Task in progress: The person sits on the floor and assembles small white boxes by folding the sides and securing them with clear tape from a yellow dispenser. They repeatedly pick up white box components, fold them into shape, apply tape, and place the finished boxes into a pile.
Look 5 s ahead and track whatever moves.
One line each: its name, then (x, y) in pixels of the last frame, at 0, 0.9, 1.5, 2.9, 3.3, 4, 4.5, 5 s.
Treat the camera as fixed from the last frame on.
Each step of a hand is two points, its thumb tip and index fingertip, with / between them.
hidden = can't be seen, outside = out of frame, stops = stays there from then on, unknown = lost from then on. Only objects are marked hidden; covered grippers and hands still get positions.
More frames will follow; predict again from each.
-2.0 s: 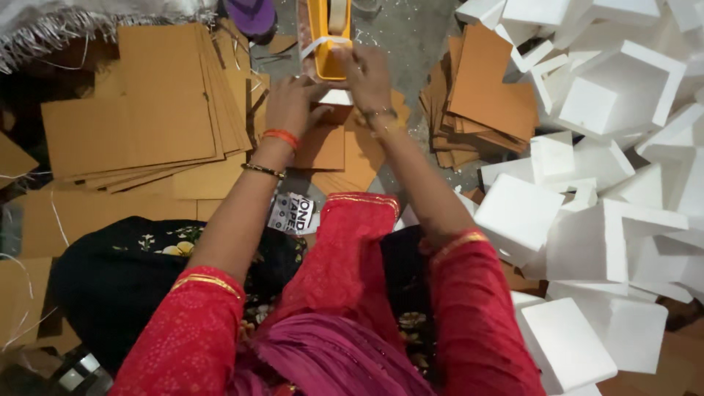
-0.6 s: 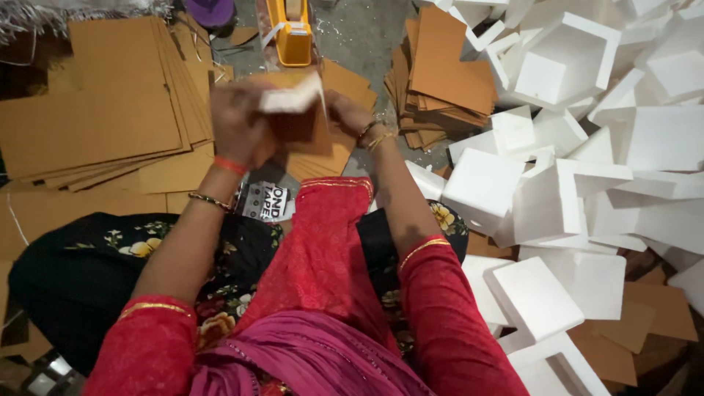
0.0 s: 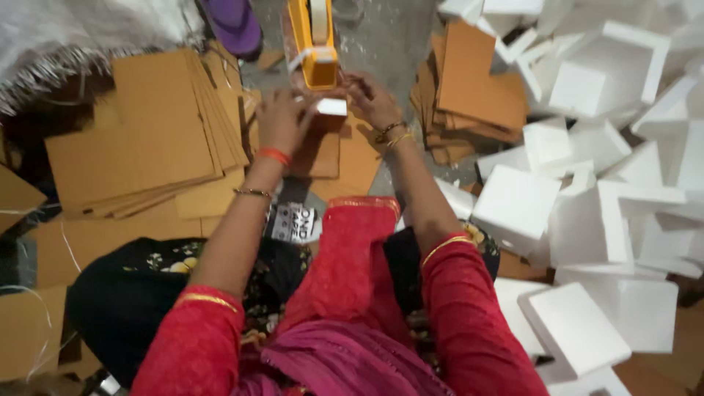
foam corner covered in cardboard: (319, 130) (321, 124) (326, 131) (325, 124) (327, 128) (359, 157) hidden hidden
left hand: (314, 111)/(318, 96) (316, 110)/(319, 93) (317, 139)/(331, 118) (313, 104)/(305, 88) (326, 114)/(303, 87) (340, 191)/(366, 139) (293, 123)/(289, 107) (296, 134)/(291, 127)
right hand: (347, 87)/(343, 75) (331, 126)/(342, 101) (343, 110)/(337, 102) (318, 98)/(341, 85) (314, 55)/(324, 62) (373, 106)/(367, 88) (629, 6)/outside (623, 73)/(656, 61)

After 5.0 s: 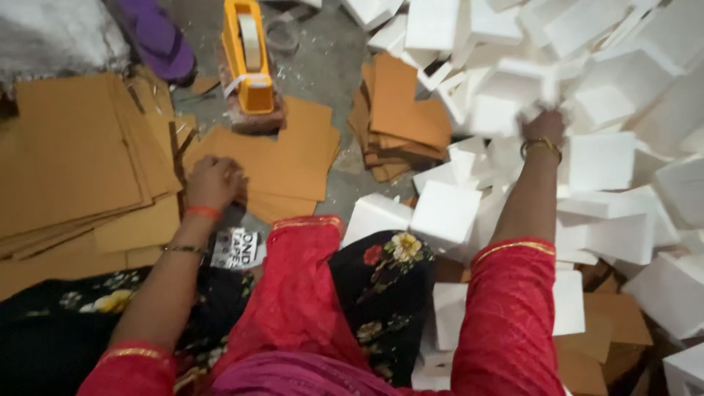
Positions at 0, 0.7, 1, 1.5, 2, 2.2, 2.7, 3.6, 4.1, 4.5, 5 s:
white foam corner piece: (512, 97) (304, 157) (281, 163) (274, 165) (280, 165) (278, 135) (292, 148) (265, 155) (257, 144) stops
orange L-shaped cardboard sheet: (403, 108) (403, 108) (403, 108) (408, 103) (349, 106) (272, 168) (299, 170) (272, 187) (266, 180) stops
tan L-shaped cardboard sheet: (277, 160) (245, 167) (214, 158) (306, 138) (294, 131) (310, 126) (324, 149) (316, 140) hidden hidden hidden
left hand: (242, 175)/(236, 169) (238, 174)/(222, 153) (262, 171)/(250, 140) (246, 170)/(247, 137) (255, 168)/(250, 141) (257, 163)/(250, 144) (275, 168)/(261, 150) (250, 177)/(238, 140) (236, 161)/(239, 132) stops
right hand: (528, 101)/(551, 90) (332, 147)/(328, 124) (309, 158)/(306, 137) (366, 133)/(387, 109) (336, 155)/(331, 134) (291, 202)/(273, 186) (288, 233)/(278, 192) (290, 175)/(287, 157) (267, 74)/(274, 86) (273, 161)/(294, 159) (272, 103)/(276, 105)

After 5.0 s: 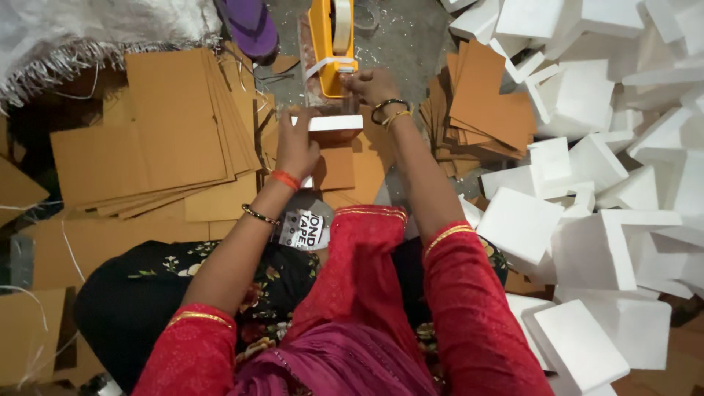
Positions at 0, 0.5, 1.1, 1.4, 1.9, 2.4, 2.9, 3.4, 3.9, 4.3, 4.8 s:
white foam corner piece: (332, 123) (339, 155) (324, 120) (329, 125) (327, 123) (328, 123) (338, 144) (324, 117) stops
orange L-shaped cardboard sheet: (334, 160) (337, 177) (319, 162) (321, 164) (322, 166) (324, 163) (334, 166) (319, 156) (319, 156) (323, 159) (324, 159)
left hand: (310, 141)/(315, 114) (309, 151)/(325, 131) (318, 129)/(316, 104) (320, 134)/(323, 115) (322, 137)/(322, 110) (314, 136)/(323, 112) (313, 144)/(328, 130) (317, 127)/(313, 101) (317, 124)/(319, 105) (317, 126)/(318, 108) (321, 132)/(321, 108)
right hand: (344, 84)/(347, 87) (371, 122)/(367, 125) (339, 126)/(339, 111) (337, 58)/(339, 60) (334, 143)/(343, 146) (339, 86)/(344, 90) (363, 140)/(361, 128) (342, 125)/(342, 112) (347, 90)/(339, 96) (331, 142)/(340, 149) (331, 139)/(341, 101)

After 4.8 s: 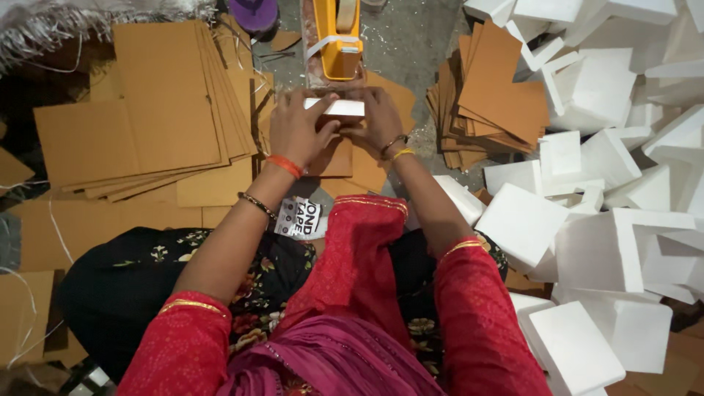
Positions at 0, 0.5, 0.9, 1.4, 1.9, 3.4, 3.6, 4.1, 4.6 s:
white foam corner piece: (339, 108) (347, 126) (364, 92) (346, 128) (339, 134) (333, 110) (357, 108) (412, 222) hidden
orange L-shaped cardboard sheet: (334, 152) (340, 158) (350, 139) hidden hidden hidden hidden hidden hidden
tan L-shaped cardboard sheet: hidden hidden hidden (352, 132) (346, 138) (348, 152) (360, 163) (403, 224) hidden
white foam corner piece: (588, 88) (588, 88) (588, 88) (588, 88) (588, 88) (588, 88) (588, 88) (588, 88) (630, 46)
left hand: (332, 123)/(334, 98) (329, 136)/(347, 116) (328, 119)/(326, 92) (332, 108)/(317, 81) (324, 115)/(318, 97) (343, 140)/(336, 102) (357, 169)/(365, 110) (335, 164)/(357, 132) (333, 134)/(321, 116)
right hand: (341, 130)/(353, 91) (356, 104)/(362, 102) (384, 116)/(375, 103) (377, 72)/(372, 69) (371, 59)/(366, 62) (368, 67)/(359, 68) (375, 120)/(384, 89) (430, 126)/(431, 133) (575, 59)/(575, 63)

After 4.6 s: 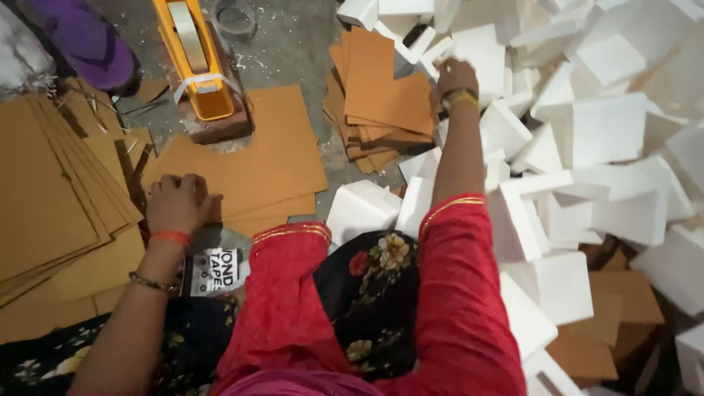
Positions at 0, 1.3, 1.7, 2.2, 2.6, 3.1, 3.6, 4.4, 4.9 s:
white foam corner piece: (471, 55) (442, 43) (86, 281) (160, 224) (240, 215) (190, 249) (130, 271) (145, 225) (158, 241)
orange L-shaped cardboard sheet: (382, 93) (382, 93) (382, 93) (382, 93) (382, 93) (382, 93) (382, 93) (227, 212) (245, 193)
tan L-shaped cardboard sheet: (259, 165) (259, 165) (259, 165) (259, 165) (259, 165) (210, 181) (157, 178) (164, 171) (167, 182)
left hand: (216, 199)/(197, 184) (213, 218)/(178, 190) (204, 220)/(175, 191) (197, 223)/(176, 194) (196, 214)/(180, 197) (191, 206)/(168, 176) (199, 201)/(196, 174) (206, 197)/(201, 174) (213, 195)/(200, 181)
right hand: (440, 67)/(443, 69) (444, 53)/(474, 49) (230, 225)/(218, 179) (261, 177)/(254, 135) (301, 159)/(291, 140) (272, 178)/(261, 155) (233, 199)/(233, 170) (263, 235)/(228, 224) (229, 271)/(223, 222)

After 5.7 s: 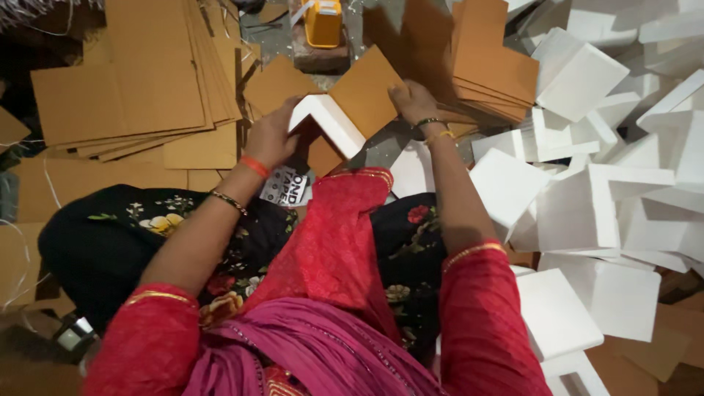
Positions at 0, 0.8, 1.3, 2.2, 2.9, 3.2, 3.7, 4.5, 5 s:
white foam corner piece: (327, 119) (303, 89) (306, 81) (319, 127) (316, 73) (318, 78) (316, 69) (325, 127) (296, 75)
orange L-shaped cardboard sheet: (319, 148) (267, 107) (269, 113) (287, 135) (291, 110) (278, 105) (285, 102) (294, 141) (295, 103)
tan L-shaped cardboard sheet: (357, 93) hidden hidden (306, 92) hidden hidden hidden (298, 97) hidden
few orange cardboard sheets: (412, 49) (332, 61) stops
left hand: (298, 133)/(300, 96) (277, 105)/(288, 77) (278, 94)/(296, 67) (296, 121)/(314, 111) (306, 80)/(306, 59) (304, 79)/(308, 65) (306, 78)/(308, 58) (305, 121)/(318, 115) (271, 67)/(263, 55)
right hand: (390, 95)/(396, 93) (335, 5)/(335, 15) (324, 98)/(340, 99) (349, 101)/(347, 92) (333, 70)/(332, 54) (326, 7)/(330, 12) (319, 92)/(335, 76) (336, 97)/(336, 88) (330, 81)/(334, 62)

